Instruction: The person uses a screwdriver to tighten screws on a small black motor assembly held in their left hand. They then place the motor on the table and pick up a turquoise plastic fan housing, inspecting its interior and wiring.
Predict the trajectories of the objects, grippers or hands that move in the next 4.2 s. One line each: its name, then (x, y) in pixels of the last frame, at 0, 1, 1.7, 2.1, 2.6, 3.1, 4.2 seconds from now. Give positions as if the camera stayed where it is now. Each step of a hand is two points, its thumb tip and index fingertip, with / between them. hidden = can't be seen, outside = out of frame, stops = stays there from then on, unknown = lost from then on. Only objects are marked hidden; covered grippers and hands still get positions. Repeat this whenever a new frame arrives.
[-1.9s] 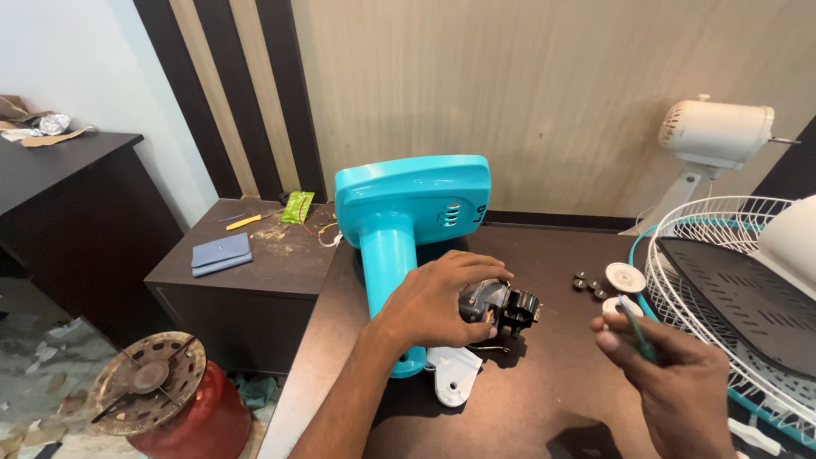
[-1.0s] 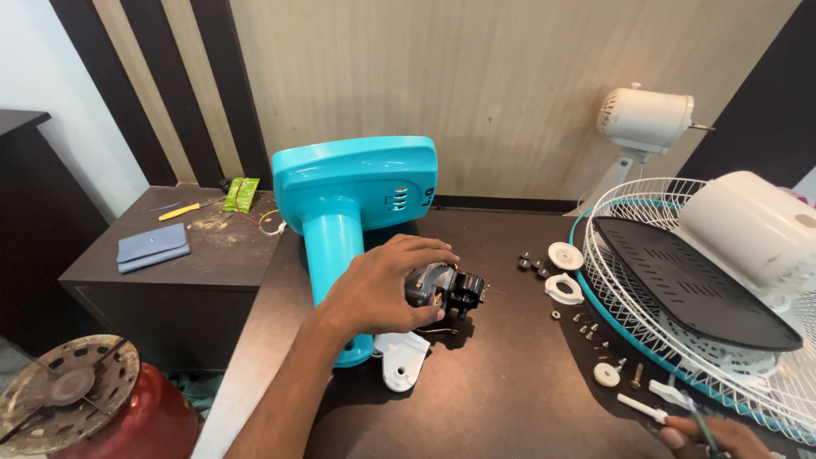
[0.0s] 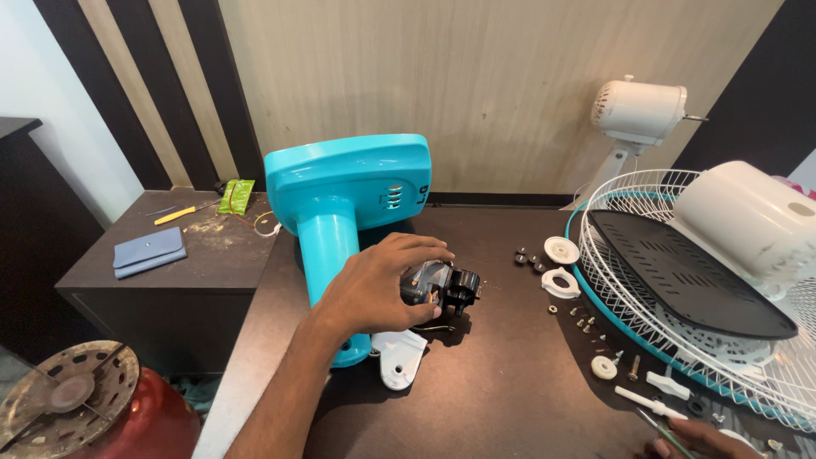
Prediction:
green-handled screwdriver: (668, 436) (720, 426) (514, 313) (500, 252) (468, 252) (472, 261) (432, 306)
black fan motor assembly: (441, 286) (442, 288) (441, 291) (437, 286) (432, 281) (411, 258) (381, 266)
small metal screw: (648, 448) (637, 431) (637, 431) hidden hidden hidden hidden
left hand: (438, 316)/(448, 259) (438, 316)/(448, 262) (431, 326)/(434, 266) (439, 323)/(423, 265) (427, 315)/(416, 261) (419, 288)/(389, 241) (404, 284)/(400, 236)
right hand: (665, 434)/(667, 412) (698, 416)/(720, 402) (498, 318)/(507, 307) (482, 263)/(486, 254) (473, 263)/(471, 289) (461, 267)/(453, 262) (413, 314)/(414, 254)

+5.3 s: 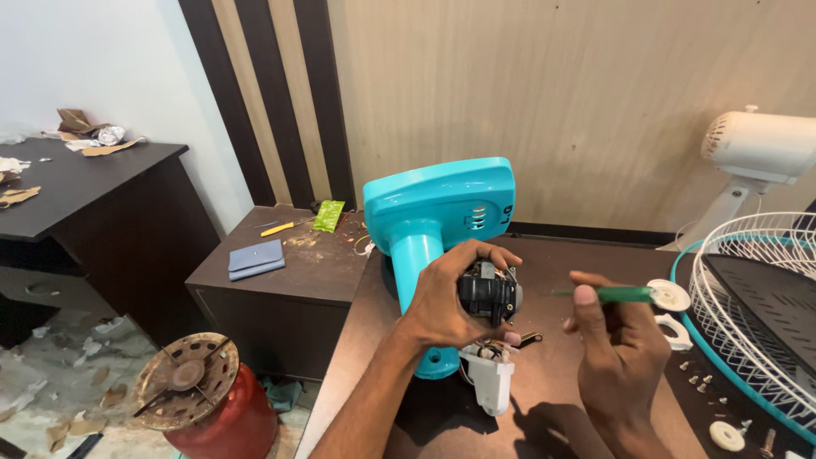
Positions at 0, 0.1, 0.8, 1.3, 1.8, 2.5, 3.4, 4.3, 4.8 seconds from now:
green-handled screwdriver: (609, 295) (611, 280) (580, 297) (568, 301) (551, 301) (555, 294) (555, 298) (557, 292) (544, 292)
left hand: (521, 343)/(500, 269) (520, 350)/(502, 270) (498, 279)/(512, 265) (502, 287)/(510, 267) (500, 286)/(507, 269) stops
right hand: (581, 294)/(579, 281) (584, 281)/(580, 267) (552, 302)/(624, 276) (542, 301)/(603, 287) (555, 310)/(586, 286) (576, 292)/(592, 285) (573, 300)/(595, 287) (557, 297)/(590, 285) (548, 293)/(570, 280)

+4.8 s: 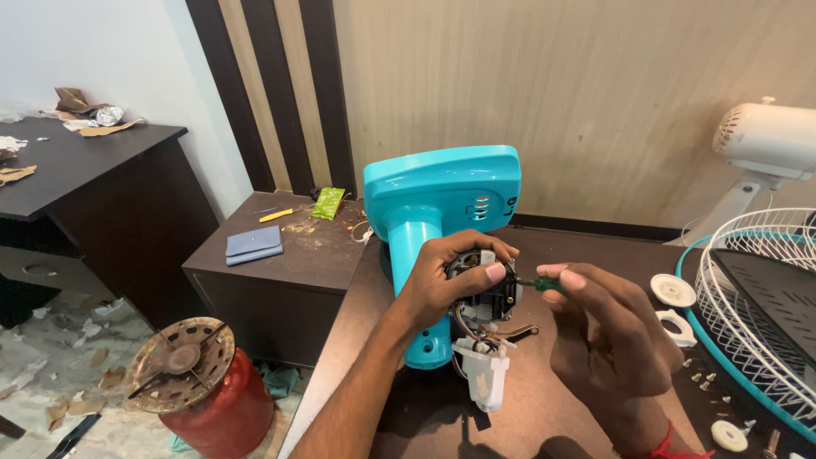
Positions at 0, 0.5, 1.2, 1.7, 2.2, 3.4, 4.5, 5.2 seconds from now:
green-handled screwdriver: (546, 283) (558, 280) (541, 291) hidden hidden hidden hidden (568, 277)
right hand: (549, 285)/(573, 272) (574, 278)/(589, 258) (570, 308)/(567, 308) (536, 271)/(547, 298) (523, 259)/(548, 313) (501, 303)/(569, 318) (577, 252)/(578, 297) (532, 287)/(622, 253)

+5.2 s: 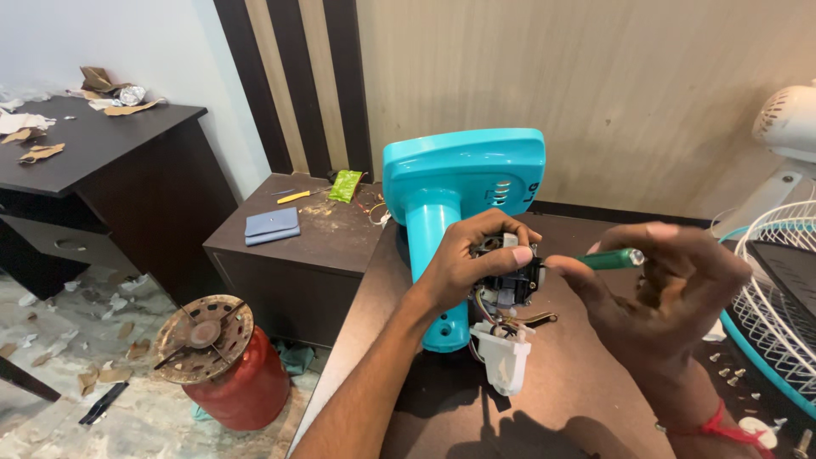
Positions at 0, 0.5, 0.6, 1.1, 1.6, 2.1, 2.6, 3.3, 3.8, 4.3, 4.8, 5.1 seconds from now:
green-handled screwdriver: (599, 261) (584, 271) (586, 270) (589, 273) (586, 267) (586, 260) (577, 267) (576, 266) (576, 261) (584, 257) (582, 259) (586, 253)
right hand: (560, 271)/(659, 237) (559, 279)/(623, 259) (564, 277)/(626, 258) (560, 274)/(635, 263) (570, 271)/(627, 263) (571, 266)/(633, 246) (551, 277)/(612, 256) (552, 274)/(609, 253) (555, 273)/(614, 244) (574, 264)/(629, 245) (557, 270)/(623, 245) (574, 261)/(629, 241)

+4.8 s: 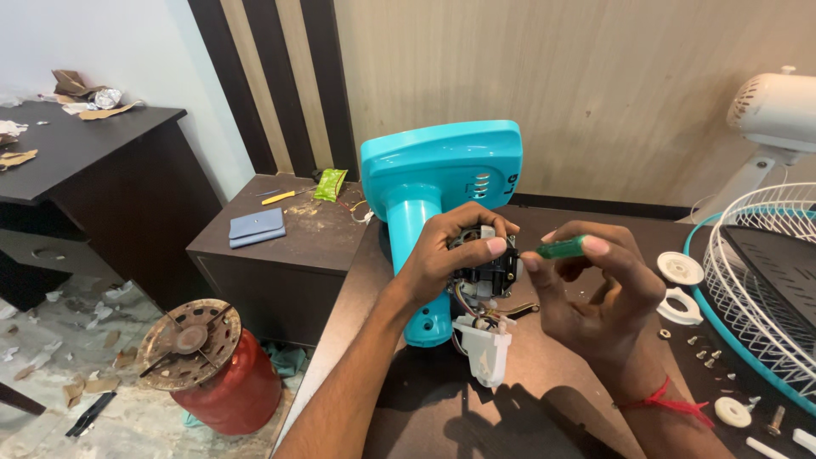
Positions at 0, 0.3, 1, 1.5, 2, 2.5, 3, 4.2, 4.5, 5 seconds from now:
right hand: (534, 261)/(593, 233) (549, 251)/(599, 229) (550, 253)/(598, 235) (532, 256)/(598, 249) (537, 264)/(601, 244) (549, 255)/(607, 241) (515, 267)/(579, 249) (539, 257)/(601, 242) (527, 262)/(597, 251) (536, 264)/(599, 244)

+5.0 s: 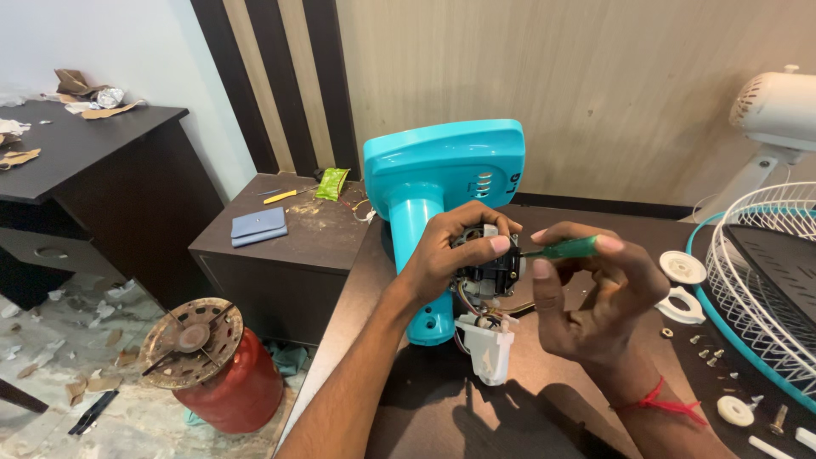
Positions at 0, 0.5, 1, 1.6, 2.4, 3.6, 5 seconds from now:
green-handled screwdriver: (562, 249) (571, 239) (579, 235) (571, 242) (574, 235) (565, 247) (565, 243)
right hand: (537, 262)/(601, 241) (547, 254)/(606, 229) (557, 245)/(627, 221) (541, 247)/(614, 225) (561, 245)/(615, 215) (540, 253)/(605, 234) (543, 262)/(608, 228)

